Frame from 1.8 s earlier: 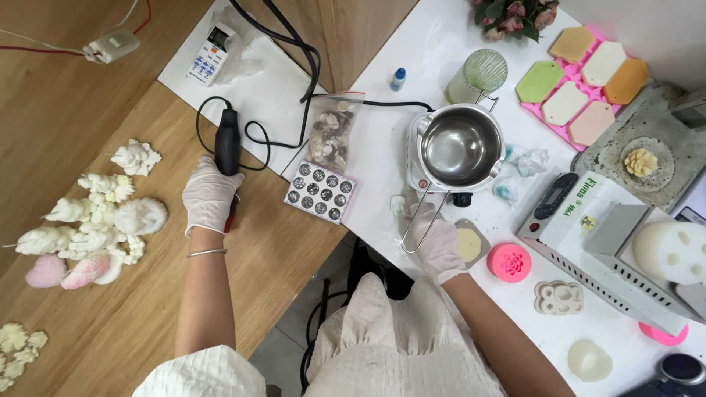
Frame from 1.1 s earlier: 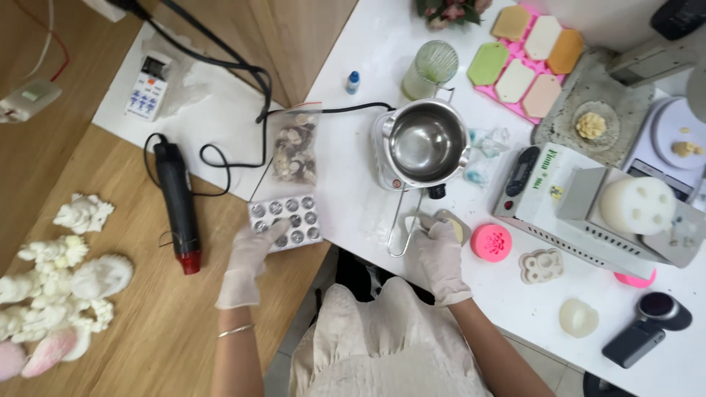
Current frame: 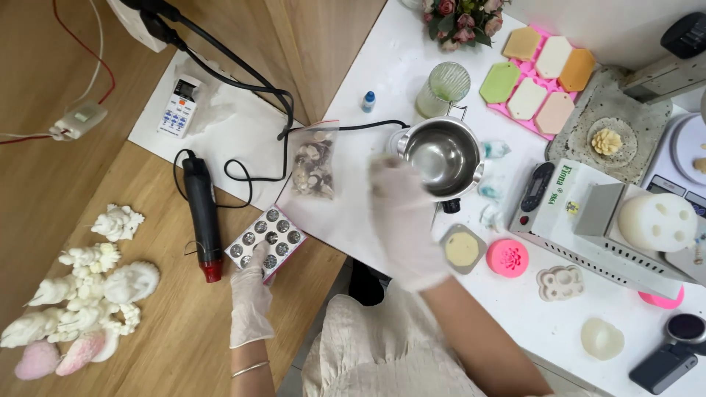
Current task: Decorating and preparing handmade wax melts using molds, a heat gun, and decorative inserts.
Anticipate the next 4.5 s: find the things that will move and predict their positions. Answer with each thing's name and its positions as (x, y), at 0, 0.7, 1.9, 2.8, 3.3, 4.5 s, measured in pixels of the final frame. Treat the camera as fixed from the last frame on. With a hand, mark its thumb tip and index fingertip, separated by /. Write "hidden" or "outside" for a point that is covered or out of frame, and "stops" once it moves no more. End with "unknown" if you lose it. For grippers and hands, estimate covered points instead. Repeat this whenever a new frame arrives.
clear box of twelve small glitter jars: (266, 243) (255, 235) (252, 239) (237, 242) (253, 246) (278, 220)
steel melting pot with wire handle: (440, 159) (432, 147) stops
crumpled white tissue: (384, 168) (364, 192) (366, 202) (326, 211) (321, 210) (321, 238)
left hand: (261, 247)/(259, 245) (251, 240)/(254, 238) (247, 247)/(248, 244) (232, 252)/(232, 247) (250, 252)/(248, 245) (280, 220)/(257, 212)
right hand: (388, 183)/(376, 169) (365, 201)/(367, 194) (358, 208)/(355, 205) (320, 227)/(316, 221) (321, 223)/(317, 218) (333, 251)/(323, 237)

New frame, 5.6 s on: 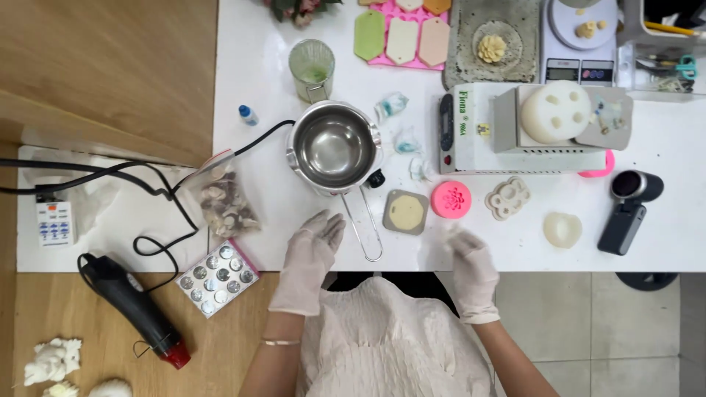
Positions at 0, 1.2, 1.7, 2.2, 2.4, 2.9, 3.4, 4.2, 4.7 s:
yellow-handled craft knife: (669, 28) (669, 28) (632, 29) (552, 147) (509, 210) (348, 275) (318, 265) (290, 264) (316, 245)
crumpled white tissue: (452, 233) (482, 232) stops
right hand: (454, 249)/(450, 235) outside (662, 21)/(666, 27) (637, 175)/(634, 172) (511, 225)/(501, 220) (343, 284)/(344, 273) (314, 272)/(311, 266) (291, 269)/(287, 272) (302, 250)/(302, 249)

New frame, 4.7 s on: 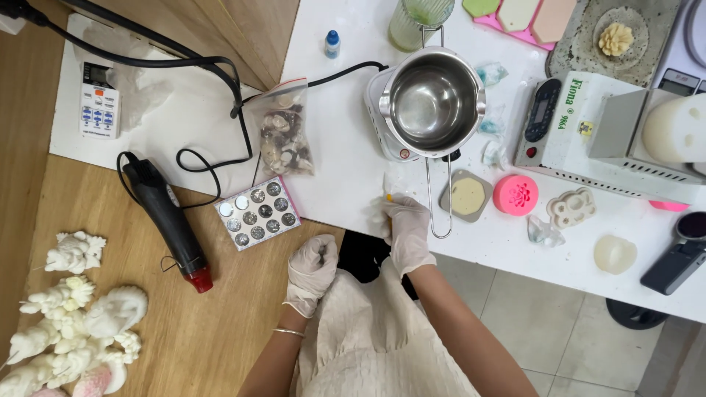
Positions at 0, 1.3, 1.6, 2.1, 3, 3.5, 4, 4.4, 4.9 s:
yellow-handled craft knife: (389, 200) (351, 188) (362, 209) (329, 230) (317, 221) (319, 215) (335, 191) (371, 209) (418, 215)
left hand: (332, 245)/(329, 241) (335, 250)/(334, 246) (334, 250)/(332, 247) (320, 242)/(320, 237) (305, 243)/(304, 241) (309, 244)/(306, 244) (312, 245)/(310, 246) stops
right hand: (378, 202)/(377, 200) (362, 184)/(357, 193) (368, 212)/(361, 209) (339, 231)/(331, 234) (321, 223)/(318, 229) (321, 219)/(313, 228) (343, 195)/(337, 198) (381, 209)/(367, 212) (412, 222)/(408, 222)

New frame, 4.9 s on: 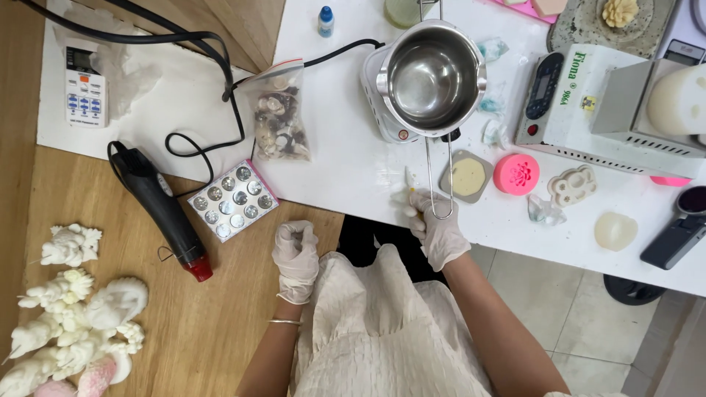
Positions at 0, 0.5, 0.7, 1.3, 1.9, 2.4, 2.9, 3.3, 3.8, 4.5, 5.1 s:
yellow-handled craft knife: (411, 192) (413, 207) (424, 212) (443, 200) (507, 229) (529, 212) (519, 209) (502, 207) (476, 192) (504, 145) (478, 156)
grey square mold with cream wax: (467, 176) (467, 176) (467, 176) (467, 176) (477, 171) (480, 189) (444, 190) (425, 186) (349, 165) (359, 159) (354, 155)
steel melting pot with wire handle: (431, 78) (431, 78) (431, 78) (431, 78) (431, 78) (431, 78) (447, 71) (451, 69) stops
left hand: (309, 229)/(305, 230) (311, 230)/(309, 231) (311, 230)/(309, 231) (348, 218)/(345, 216) (486, 177)/(454, 154) (488, 206)/(493, 202) (452, 195)/(434, 190) (429, 192)/(415, 177) (350, 177)/(334, 166) (366, 178)/(355, 163) (445, 156)/(447, 166)
right hand: (406, 200)/(401, 200) (417, 212)/(413, 215) (422, 214)/(419, 218) (446, 204)/(442, 207) (511, 237)/(504, 231) (534, 217)/(524, 214) (526, 213)/(520, 208) (505, 208)/(502, 212) (481, 197)/(479, 201) (505, 160)/(508, 162) (487, 156)/(488, 158)

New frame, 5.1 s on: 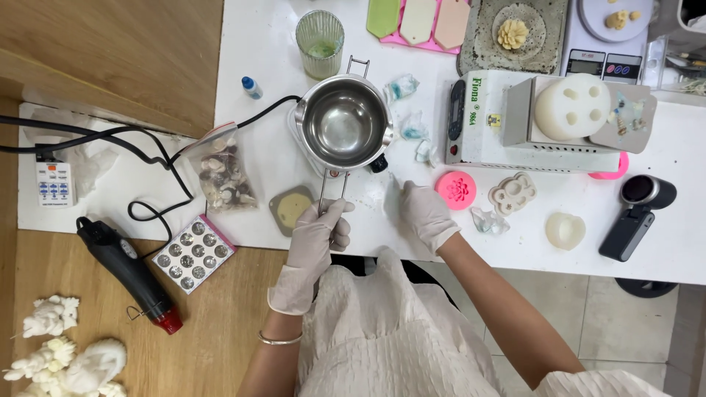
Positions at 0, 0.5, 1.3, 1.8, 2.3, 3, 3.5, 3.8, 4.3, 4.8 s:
yellow-handled craft knife: (405, 190) (404, 184) (431, 217) (462, 223) (464, 218) (460, 213) (438, 136) (399, 44) (401, 82) (398, 85)
small blue-stained tissue: (427, 153) (427, 153) (427, 153) (427, 153) (422, 146) (401, 89) (450, 192) (271, 229) (256, 222) (262, 212)
crumpled blue-stained tissue: (414, 128) (414, 128) (414, 128) (414, 128) (414, 128) (406, 83) (461, 191) (278, 230) (259, 221) (266, 212)
crumpled blue-stained tissue: (400, 87) (400, 87) (400, 87) (400, 87) (400, 87) (402, 78) (459, 185) (277, 222) (259, 214) (266, 205)
left hand: (340, 204)/(348, 211) (282, 218)/(321, 221) (385, 180)/(380, 178) (432, 178)/(421, 174) (431, 159)/(429, 148) (421, 111)/(395, 68) (471, 190)/(459, 158) (303, 229)/(277, 213) (270, 218)/(248, 205) (277, 202)/(259, 193)
right hand: (412, 188)/(416, 190) (403, 193)/(405, 189) (429, 219)/(433, 223) (464, 227)/(461, 230) (467, 222)/(464, 225) (463, 217)/(461, 215) (447, 144)/(441, 134) (412, 36)/(411, 41) (410, 75)/(407, 76) (411, 47)/(409, 49)

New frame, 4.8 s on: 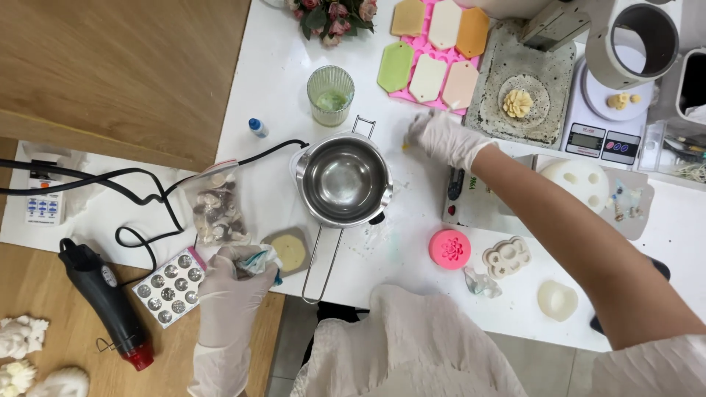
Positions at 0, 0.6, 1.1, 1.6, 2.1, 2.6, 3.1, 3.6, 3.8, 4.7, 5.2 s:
yellow-handled craft knife: (408, 143) (419, 147) (398, 129) (423, 106) (444, 131) (465, 120) (469, 121) (451, 137) (478, 115) (463, 113) (442, 176)
small blue-stained tissue: (257, 261) (264, 208) (275, 193) (277, 204) stops
crumpled blue-stained tissue: (261, 264) (267, 208) (276, 191) (272, 197) stops
crumpled blue-stained tissue: (263, 257) (267, 203) (276, 185) (271, 188) stops
left hand: (274, 263)/(257, 250) (284, 206)/(267, 199) (290, 194)/(264, 166) (279, 201)/(252, 178) (274, 220)/(250, 200) (271, 228)/(254, 210) (246, 246)/(233, 229) (244, 240)/(235, 225) (253, 235)/(244, 220) (248, 248)/(238, 232) (340, 281)/(345, 274)
right hand: (425, 110)/(423, 112) (421, 142)/(417, 141) (406, 117)/(406, 113) (409, 120)/(417, 115) (434, 139)/(435, 137) (457, 125)/(457, 124) (452, 138)/(453, 140) (439, 159)/(444, 156) (463, 136)/(466, 133) (440, 148)/(445, 144) (445, 182)/(440, 182)

